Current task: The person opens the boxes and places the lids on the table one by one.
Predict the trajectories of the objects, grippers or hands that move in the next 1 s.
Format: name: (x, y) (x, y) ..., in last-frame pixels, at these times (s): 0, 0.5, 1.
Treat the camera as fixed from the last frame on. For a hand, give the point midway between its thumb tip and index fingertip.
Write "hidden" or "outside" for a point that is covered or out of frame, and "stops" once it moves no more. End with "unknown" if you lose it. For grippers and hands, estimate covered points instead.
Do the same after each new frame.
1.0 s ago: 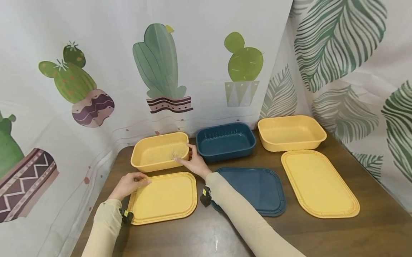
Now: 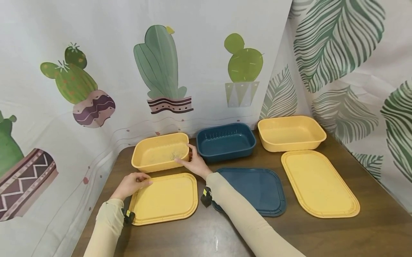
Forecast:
left hand: (152, 181) (152, 178) (159, 168)
right hand: (183, 151) (186, 157) (187, 165)

